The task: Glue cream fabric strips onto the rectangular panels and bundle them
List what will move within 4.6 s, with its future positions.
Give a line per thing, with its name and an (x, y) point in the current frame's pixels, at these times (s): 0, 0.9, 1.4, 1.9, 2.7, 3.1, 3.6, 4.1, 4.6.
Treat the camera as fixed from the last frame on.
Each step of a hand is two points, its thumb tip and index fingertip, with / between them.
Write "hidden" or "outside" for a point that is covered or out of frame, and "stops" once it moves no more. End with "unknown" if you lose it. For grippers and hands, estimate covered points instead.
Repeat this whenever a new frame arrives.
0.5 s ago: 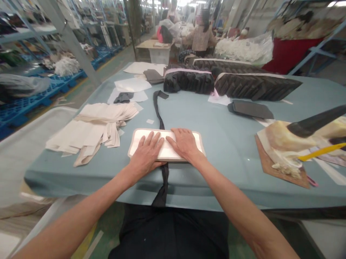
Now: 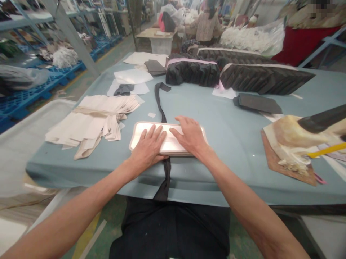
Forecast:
stack of cream rectangular panels: (169, 140) (171, 139) (168, 138) (168, 139) (167, 138) (164, 139) (170, 138) (175, 136) (175, 136)
long black fabric strip: (164, 119) (171, 167) (172, 147) (177, 135) (176, 140) (175, 128) (171, 136) stops
left hand: (165, 155)/(165, 132) (165, 154)/(166, 133) (169, 158)/(169, 139) (164, 142)/(170, 138) (164, 142)/(169, 139) (163, 140)/(168, 139) (164, 138)/(167, 138) (167, 133)/(167, 135) (169, 120)/(168, 133)
right hand: (173, 130)/(174, 121) (169, 186)/(173, 198) (174, 140)/(183, 147) (176, 115)/(170, 122) (158, 105)/(161, 109) (171, 103)/(177, 113) (186, 130)/(181, 140) (195, 139)/(184, 154) (192, 144)/(179, 158)

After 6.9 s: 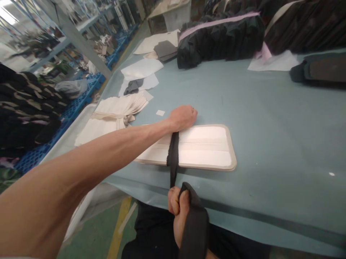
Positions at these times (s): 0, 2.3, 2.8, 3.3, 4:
stack of cream rectangular panels: (185, 147) (226, 181) (179, 169) (177, 171) (181, 170)
long black fabric strip: (173, 155) (172, 184) (185, 154) (175, 160) (177, 161)
left hand: (200, 112)/(195, 110) (215, 85)/(187, 117) (135, 115)/(140, 142) (147, 137)/(155, 150) (153, 161)/(149, 162)

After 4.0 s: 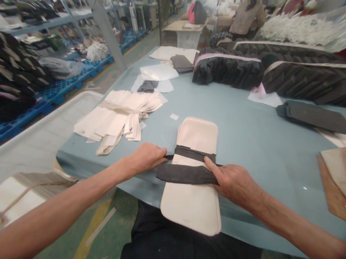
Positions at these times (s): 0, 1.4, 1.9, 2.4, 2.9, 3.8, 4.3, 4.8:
stack of cream rectangular panels: (194, 171) (193, 171) (189, 169) (184, 173) (192, 178) (239, 168) (257, 134) (219, 180)
long black fabric strip: (190, 163) (193, 157) (187, 147) (180, 132) (237, 126) (244, 164) (260, 144) (218, 165)
left hand: (165, 160)/(161, 160) (182, 146)/(181, 155) (181, 144)/(179, 155) (172, 136)/(173, 153) (203, 133)/(193, 158) (224, 147)/(210, 169) unknown
right hand: (213, 174)/(205, 160) (214, 161)/(212, 170) (187, 137)/(193, 145) (179, 137)/(185, 149) (220, 126)/(215, 155) (253, 153)/(244, 177) (210, 162)/(201, 178) (253, 104)/(223, 113)

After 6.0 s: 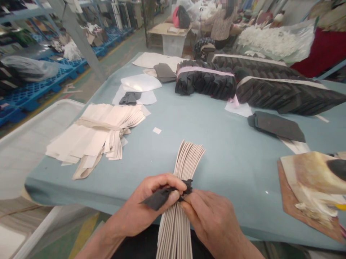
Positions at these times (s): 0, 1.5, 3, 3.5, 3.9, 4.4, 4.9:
stack of cream rectangular panels: (180, 201) (176, 196) (176, 183) (173, 188) (172, 193) (176, 198) (175, 199)
long black fabric strip: (182, 190) (176, 186) (176, 179) (174, 183) (172, 184) (178, 185) (173, 180)
left hand: (181, 191)/(183, 196) (159, 187)/(144, 205) (166, 159)/(149, 187) (158, 161)/(146, 191) (153, 165)/(145, 193) (174, 178)/(180, 191) (160, 165)/(153, 180)
right hand: (184, 199)/(185, 210) (189, 181)/(200, 201) (185, 179)/(201, 199) (186, 185)/(199, 202) (185, 178)/(194, 197) (191, 177)/(196, 196) (194, 169)/(192, 175)

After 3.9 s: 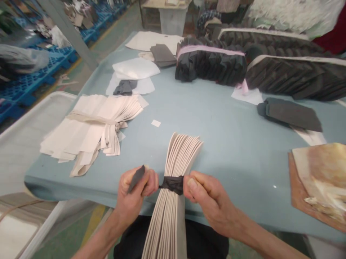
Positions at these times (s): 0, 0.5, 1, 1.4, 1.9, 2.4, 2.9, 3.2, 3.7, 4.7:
stack of cream rectangular panels: (173, 194) (178, 202) (176, 199) (170, 199) (166, 199) (164, 199) (162, 202) (162, 201) (161, 200) (157, 214)
long black fabric strip: (173, 184) (179, 187) (174, 179) (167, 182) (162, 182) (158, 184) (156, 189) (156, 188) (156, 187) (159, 203)
left hand: (150, 164)/(143, 194) (174, 179)/(182, 191) (158, 163)/(151, 180) (146, 162)/(125, 183) (141, 161)/(122, 183) (136, 163)/(116, 186) (133, 163)/(117, 186) (135, 165)/(118, 189) (133, 165)/(116, 191) (144, 175)/(124, 198)
right hand: (189, 177)/(199, 198) (196, 179)/(201, 200) (198, 164)/(195, 171) (182, 191)/(180, 186) (179, 187)/(178, 194) (178, 189)/(178, 197) (165, 198)/(174, 200) (162, 200)/(179, 199) (161, 200)/(182, 198) (177, 212)/(166, 189)

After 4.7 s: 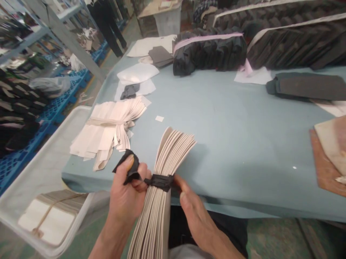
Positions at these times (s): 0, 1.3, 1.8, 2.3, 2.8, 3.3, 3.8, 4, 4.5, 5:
stack of cream rectangular panels: (159, 191) (148, 183) (150, 183) (150, 182) (151, 183) (152, 181) (151, 188) (155, 184) (151, 185) (156, 183)
long black fabric strip: (161, 182) (153, 167) (153, 167) (151, 166) (148, 165) (150, 167) (151, 166) (150, 165) (149, 164) (146, 165)
left hand: (143, 155)/(131, 177) (146, 157)/(133, 164) (144, 153)/(132, 163) (144, 154)/(133, 164) (144, 154)/(134, 166) (144, 153)/(135, 166) (144, 154)/(145, 163) stops
right hand: (180, 192)/(170, 174) (160, 155)/(163, 155) (163, 155)/(164, 156) (153, 166)/(156, 163) (147, 168)/(152, 165) (156, 170)/(161, 170) (112, 136)/(112, 122) (139, 147)/(139, 142) (135, 147)/(132, 138) (137, 152)/(135, 143)

